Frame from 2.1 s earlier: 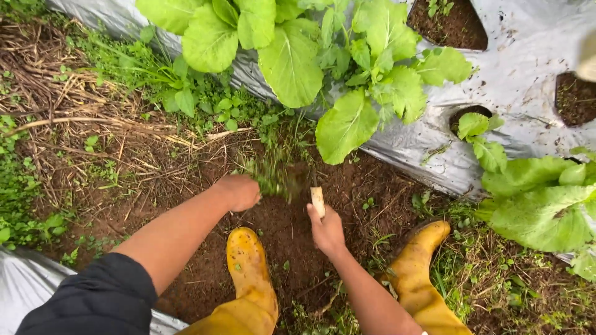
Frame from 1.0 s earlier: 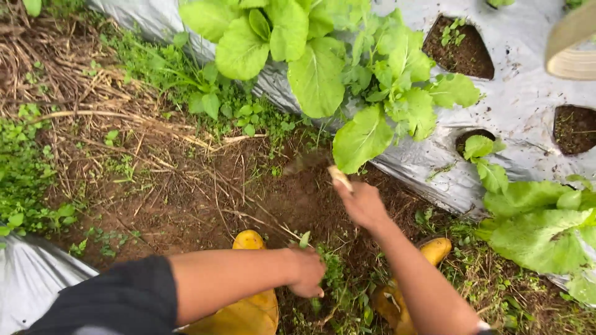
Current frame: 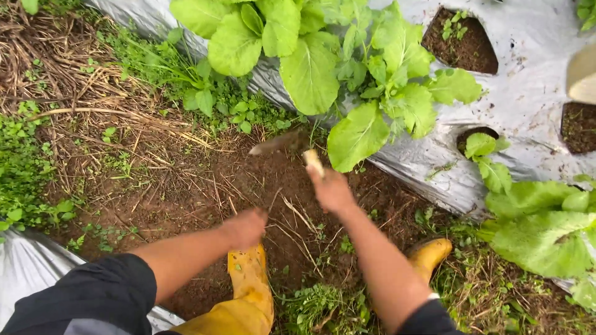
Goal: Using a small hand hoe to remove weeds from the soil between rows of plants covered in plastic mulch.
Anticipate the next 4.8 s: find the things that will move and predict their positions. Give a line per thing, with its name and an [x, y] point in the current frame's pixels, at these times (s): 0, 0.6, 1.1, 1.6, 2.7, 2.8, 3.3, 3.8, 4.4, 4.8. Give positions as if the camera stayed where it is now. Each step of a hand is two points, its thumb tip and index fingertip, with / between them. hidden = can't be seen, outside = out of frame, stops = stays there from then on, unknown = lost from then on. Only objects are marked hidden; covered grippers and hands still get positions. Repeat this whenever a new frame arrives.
small hand hoe with pale wooden handle: [310, 154] [363, 185] [376, 230] [358, 213] [346, 182] [348, 182] [340, 171] [369, 197] [432, 220] [401, 194]
left hand: [254, 237]/[259, 228] [279, 196]/[269, 201] [268, 179]/[262, 178] [291, 159]/[310, 141] [294, 129]/[296, 130] [288, 135]/[292, 137] [291, 162]/[294, 167] [310, 198]/[304, 196] [364, 163]/[361, 168] [356, 163]/[353, 169]
right hand: [308, 168]/[313, 186] [360, 202]/[373, 213] [381, 242]/[399, 252] [351, 219]/[342, 230] [339, 189]/[348, 192] [339, 191]/[352, 191] [339, 183]/[351, 180] [373, 205]/[382, 201] [446, 235]/[451, 231] [404, 209]/[419, 205]

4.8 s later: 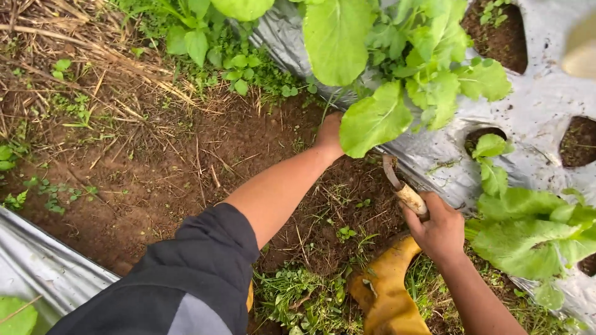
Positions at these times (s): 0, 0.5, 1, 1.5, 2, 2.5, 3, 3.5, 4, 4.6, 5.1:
small hand hoe with pale wooden handle: [402, 190] [412, 250] [441, 260] [446, 258] [408, 248] [320, 142] [356, 183] [321, 143] [339, 160] [356, 167] [342, 163]
left hand: [359, 150]/[355, 156] [358, 152]/[357, 159] [335, 162]/[334, 170] [340, 156]/[345, 163] [317, 109]/[319, 98] [285, 122]/[281, 108] [272, 109]/[271, 106] [270, 123]/[268, 129] [289, 119]/[287, 102] [304, 193]/[299, 192] [294, 106]/[288, 90]
right hand: [404, 206]/[418, 203] [420, 271]/[429, 262] [442, 282]/[449, 283] [440, 284]/[446, 276] [408, 268]/[415, 260] [332, 159]/[338, 157] [359, 200]/[367, 194] [331, 159]/[336, 164] [349, 174]/[356, 172] [357, 181]/[365, 183] [349, 181]/[356, 182]

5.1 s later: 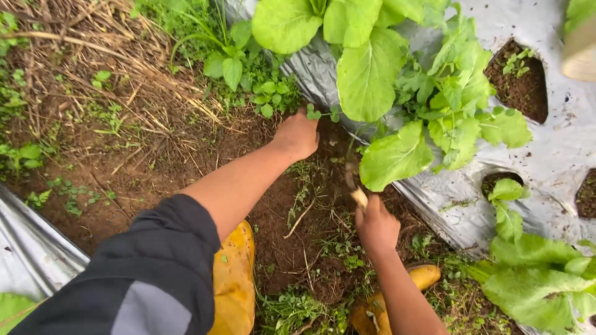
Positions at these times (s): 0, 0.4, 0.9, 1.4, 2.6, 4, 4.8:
small hand hoe with pale wooden handle: [356, 192] [365, 191] [380, 226] [373, 222] [382, 229] [384, 205] [378, 228]
left hand: [316, 134]/[310, 118] [324, 166]/[333, 152] [314, 227]/[302, 195] [299, 200]/[290, 198] [258, 168]/[249, 157] [169, 129]/[162, 119] [179, 117]/[170, 114]
right hand: [361, 210]/[369, 212] [367, 202]/[373, 205] [373, 242]/[378, 248] [374, 241]/[385, 245] [391, 252]/[397, 253] [384, 227]/[394, 226] [379, 248]/[381, 245]

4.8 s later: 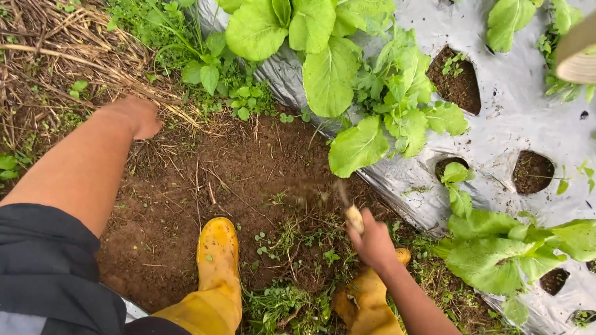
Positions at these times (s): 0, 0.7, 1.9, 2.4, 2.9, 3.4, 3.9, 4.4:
small hand hoe with pale wooden handle: [351, 211] [338, 226] outside outside outside outside [518, 314] [300, 170]
left hand: [160, 118]/[151, 116] [183, 134]/[179, 119] outside outside outside outside [311, 186]/[289, 180] [243, 114]/[267, 95]
right hand: [353, 229]/[354, 227] [340, 238]/[349, 249] outside outside outside outside outside [305, 186]/[312, 177]

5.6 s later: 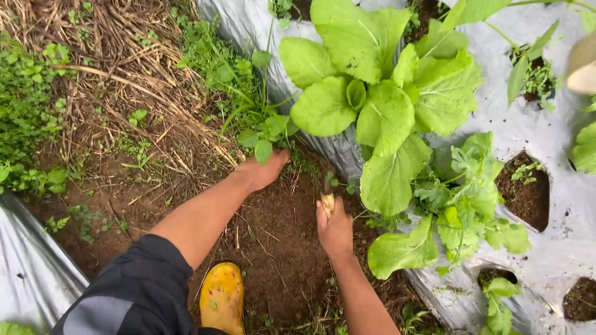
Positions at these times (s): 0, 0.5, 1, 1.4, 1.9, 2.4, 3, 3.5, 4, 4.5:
small hand hoe with pale wooden handle: [328, 197] [341, 233] [337, 231] [313, 192] [328, 224] [320, 206] [315, 174] [308, 183] [290, 169] [288, 162]
clump of long grass and broad-leaved weeds: [261, 126] [261, 126] [244, 103] [238, 114] [247, 126] [234, 119] [235, 121] [261, 94] [228, 116] [230, 120]
left hand: [282, 166]/[287, 159] [276, 158]/[264, 173] [255, 144]/[269, 128] [250, 153]/[255, 148] [228, 156]/[245, 152] [229, 160]/[235, 158] [237, 159]/[237, 152] [267, 145]/[264, 118] [240, 132]/[236, 127] [242, 133]/[237, 130]
right hand: [317, 206]/[326, 208] [332, 239]/[336, 239] [327, 237]/[331, 242] [302, 199]/[310, 198] [319, 232]/[324, 238] [310, 213]/[311, 216] [309, 187]/[305, 199] [296, 192]/[301, 199] [282, 184]/[289, 187] [280, 177]/[285, 181]

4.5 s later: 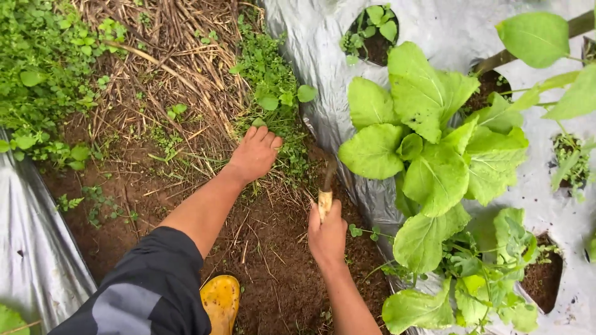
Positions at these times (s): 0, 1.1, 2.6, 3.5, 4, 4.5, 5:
small hand hoe with pale wooden handle: [325, 194] [324, 173] [317, 175] [342, 263] [332, 195] [315, 234] [328, 191]
clump of long grass and broad-leaved weeds: [270, 135] [268, 137] [256, 168] [259, 253] stops
left hand: [278, 149]/[274, 145] [276, 152]/[274, 150] [246, 186]/[243, 175] [265, 183]/[263, 152] [239, 172]/[247, 169] [227, 243]/[226, 242] [290, 169]/[265, 142]
right hand: [314, 207]/[317, 211] [312, 187]/[316, 194] [305, 188]/[308, 194] [341, 274]/[338, 305] [322, 214]/[319, 223] [309, 252]/[312, 265] [315, 208]/[320, 214]

